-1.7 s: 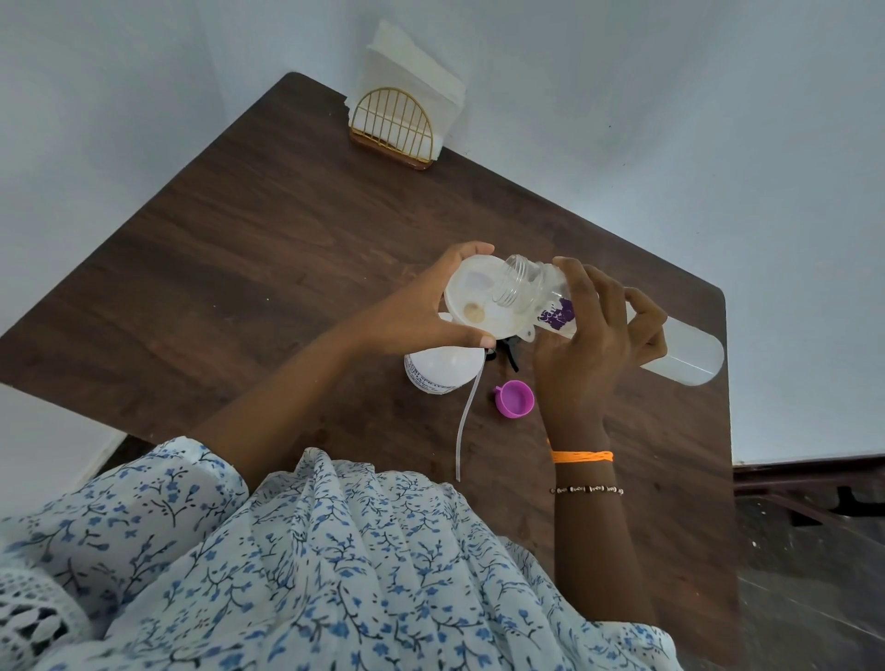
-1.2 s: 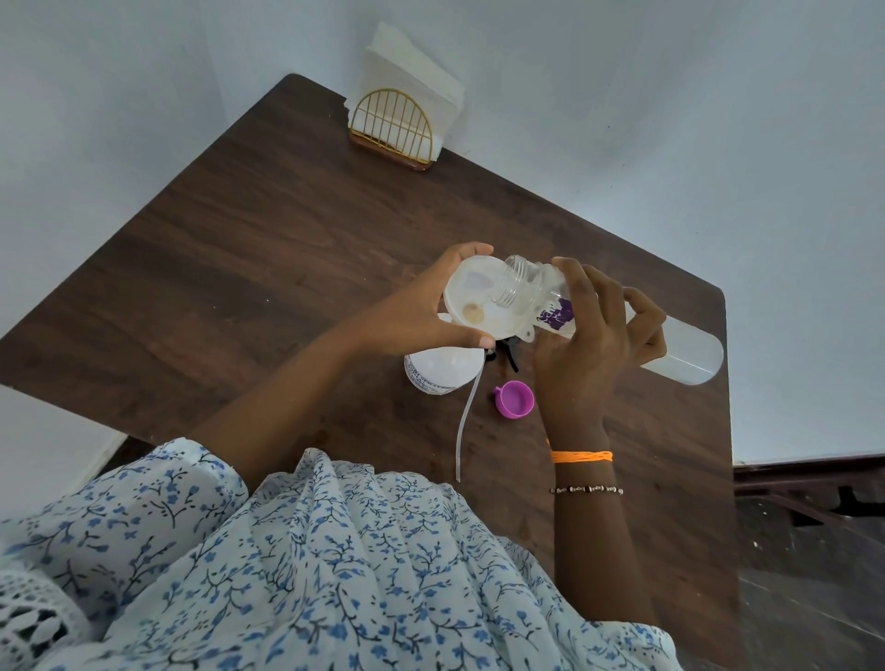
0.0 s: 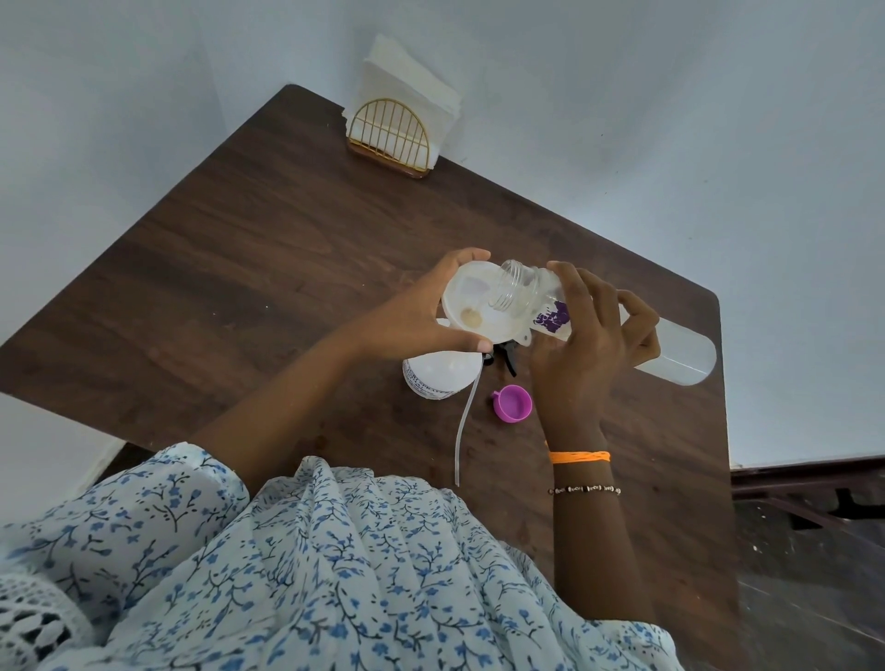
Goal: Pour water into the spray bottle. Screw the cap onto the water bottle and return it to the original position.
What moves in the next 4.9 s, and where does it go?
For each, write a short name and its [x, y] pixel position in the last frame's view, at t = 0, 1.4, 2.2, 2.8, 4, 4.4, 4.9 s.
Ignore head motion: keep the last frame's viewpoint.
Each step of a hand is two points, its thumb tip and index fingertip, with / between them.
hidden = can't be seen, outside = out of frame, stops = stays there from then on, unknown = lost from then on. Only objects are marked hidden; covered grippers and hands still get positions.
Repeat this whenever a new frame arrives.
clear water bottle with purple label: [604, 324] [691, 90] [627, 69] [611, 79] [669, 10] [695, 1] [664, 22]
purple bottle cap: [513, 404] [513, 404] [513, 404] [550, 343] outside outside outside
left hand: [492, 345]/[486, 255] [612, 217]/[603, 134] [605, 171]/[571, 105] [591, 183]/[559, 123] [631, 135]/[610, 56] [642, 131]/[649, 43] [632, 130]/[628, 12]
right hand: [555, 323]/[559, 265] [689, 45]/[756, 8] [518, 366]/[521, 350] [532, 347]/[544, 320] outside outside outside

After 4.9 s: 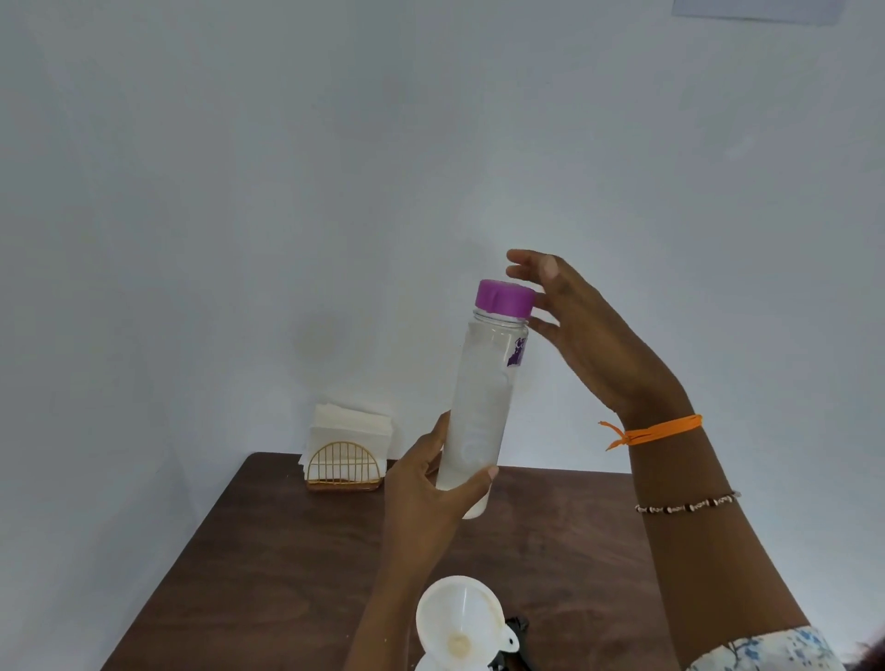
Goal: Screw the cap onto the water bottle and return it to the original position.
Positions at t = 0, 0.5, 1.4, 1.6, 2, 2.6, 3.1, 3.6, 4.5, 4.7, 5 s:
clear water bottle with purple label: [484, 408] [483, 405] [484, 398] [483, 397] [480, 398] [468, 396] [470, 394] [471, 395] [479, 406] [481, 409] [488, 410]
purple bottle cap: [505, 299] [495, 289] [502, 284] [504, 283] [495, 287] [481, 285] [482, 290] [484, 292] [502, 302] [505, 302] [514, 306]
left hand: [500, 466]/[461, 412] [506, 466]/[464, 409] [503, 462]/[461, 402] [503, 458]/[459, 400] [503, 459]/[460, 404] [492, 456]/[449, 405] [490, 455]/[449, 401] [492, 457]/[449, 402] [480, 464]/[476, 414] [500, 465]/[479, 414] [512, 462]/[478, 405]
right hand: [537, 271]/[504, 261] [515, 270]/[505, 254] [524, 266]/[544, 228] [529, 278]/[529, 238] [505, 268]/[534, 229] [513, 267]/[513, 243] [510, 276]/[508, 247] [510, 274]/[509, 253] [491, 281]/[472, 265] [486, 282]/[476, 271] [492, 282]/[482, 283]

